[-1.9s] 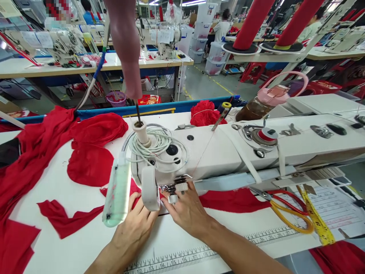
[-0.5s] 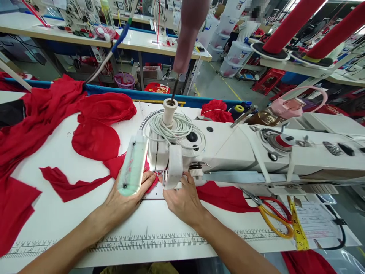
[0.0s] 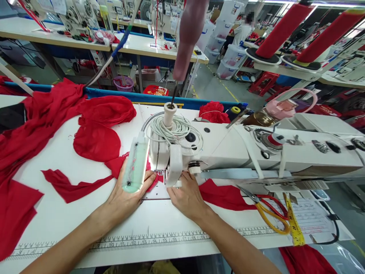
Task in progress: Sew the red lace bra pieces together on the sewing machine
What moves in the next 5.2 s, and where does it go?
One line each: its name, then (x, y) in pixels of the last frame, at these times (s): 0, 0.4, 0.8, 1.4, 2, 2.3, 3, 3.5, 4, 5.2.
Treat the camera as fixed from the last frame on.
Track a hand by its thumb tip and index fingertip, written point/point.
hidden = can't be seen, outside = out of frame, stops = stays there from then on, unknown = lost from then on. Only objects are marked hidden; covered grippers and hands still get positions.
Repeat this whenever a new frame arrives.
red lace bra piece with long side bands: (146, 172) (131, 163) (126, 163) (146, 172) (148, 171) (148, 173) stops
left hand: (139, 185)/(158, 177) (140, 183)/(152, 183) (144, 180)/(152, 181) (144, 185)/(156, 185) (148, 188)/(158, 184) (141, 190)/(158, 184) (141, 185)/(156, 182) (144, 190)/(157, 183) (141, 182)/(147, 181) (142, 186)/(156, 186)
right hand: (172, 182)/(171, 188) (175, 215)/(180, 199) (181, 196)/(161, 189) (167, 203)/(153, 196) (171, 203)/(154, 196) (172, 205)/(155, 197) (171, 202)/(155, 196) (172, 204)/(155, 198) (181, 235)/(180, 247) (159, 206)/(158, 204)

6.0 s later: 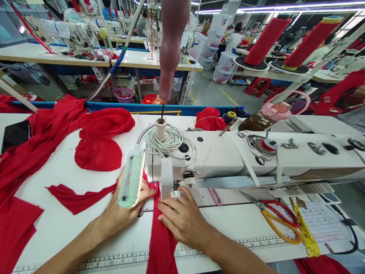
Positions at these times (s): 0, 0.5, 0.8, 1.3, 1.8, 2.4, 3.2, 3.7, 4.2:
red lace bra piece with long side bands: (148, 186) (150, 189) (148, 195) (145, 191) (143, 187) (145, 185) (145, 184) (145, 184) (125, 175)
left hand: (141, 195)/(155, 192) (144, 195)/(158, 192) (145, 196)/(156, 191) (150, 199)/(157, 191) (147, 198)/(156, 192) (148, 200)/(157, 195) (148, 196)/(157, 193) (147, 200)/(158, 197) (144, 197)/(157, 192)
right hand: (160, 215)/(158, 207) (159, 211)/(156, 199) (156, 217)/(153, 200) (160, 218)/(156, 208) (159, 222)/(151, 212) (159, 221)/(155, 211) (163, 210)/(158, 200) (162, 213)/(159, 204) (161, 208)/(156, 197)

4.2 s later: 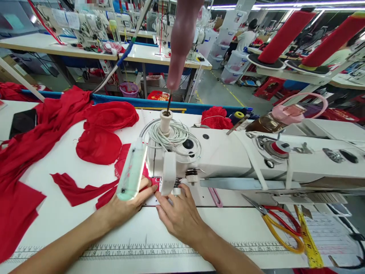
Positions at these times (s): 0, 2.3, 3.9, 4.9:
red lace bra piece with long side bands: (125, 169) (127, 153) (85, 246) (127, 218)
left hand: (144, 192)/(156, 188) (142, 183)/(156, 179) (90, 182)/(113, 179) unknown
right hand: (160, 204)/(156, 193) (180, 185)/(173, 183) (111, 241)/(123, 227) (151, 217)/(148, 203)

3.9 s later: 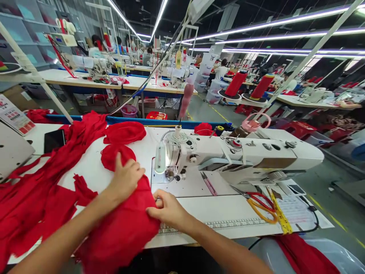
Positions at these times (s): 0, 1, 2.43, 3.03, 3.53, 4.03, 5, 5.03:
red lace bra piece with long side bands: (127, 217) (150, 203) (153, 199) (153, 198) (147, 198) (131, 206) (99, 231) (93, 234)
right hand: (144, 212)/(150, 205) (167, 202)/(164, 192) (168, 200)/(166, 188) (168, 200)/(166, 190) (170, 197)/(167, 192) (150, 181)/(141, 177) (111, 173)/(107, 176) (101, 174)/(96, 177)

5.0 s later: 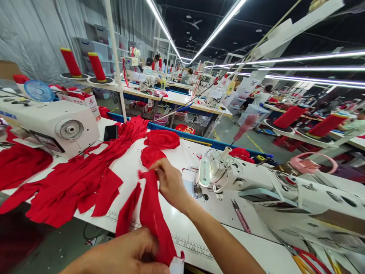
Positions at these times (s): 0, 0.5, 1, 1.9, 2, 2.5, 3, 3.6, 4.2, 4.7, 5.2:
red lace bra piece with long side bands: (152, 213) (154, 212) outside (231, 210) (229, 217) (229, 224) (234, 221) (237, 221) (238, 225) (242, 230) (243, 234)
left hand: (174, 262)/outside (157, 180)/(164, 191) unknown
right hand: (157, 167)/(153, 169) (180, 190)/(174, 189) (192, 237)/(159, 246) (263, 236)/(243, 216) (258, 242)/(236, 224) (211, 236)/(199, 229) (233, 247)/(223, 237) (239, 226)/(232, 208) (263, 229)/(246, 216) (247, 225)/(245, 205) (238, 217)/(239, 221)

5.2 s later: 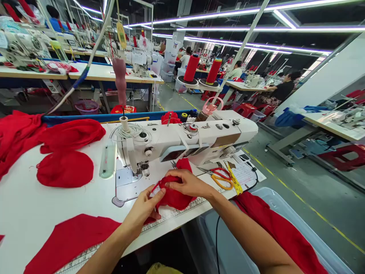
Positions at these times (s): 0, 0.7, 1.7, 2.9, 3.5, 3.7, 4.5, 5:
red lace bra piece with long side bands: (173, 196) (173, 197) (175, 196) (176, 197) (171, 184) (171, 186) (174, 180) (177, 180)
left hand: (168, 188)/(164, 192) (163, 183)/(168, 195) (174, 204)/(173, 194) (175, 205)/(175, 197) (115, 214)/(119, 203) (102, 229)/(105, 220) (105, 200)/(114, 195) (129, 196)/(131, 186)
right hand: (167, 184)/(169, 186) (164, 183)/(167, 185) (165, 176)/(164, 179) (162, 181)/(159, 181) (162, 188)/(153, 182) (151, 210)/(142, 214) (152, 201)/(148, 203) (137, 191)/(132, 182)

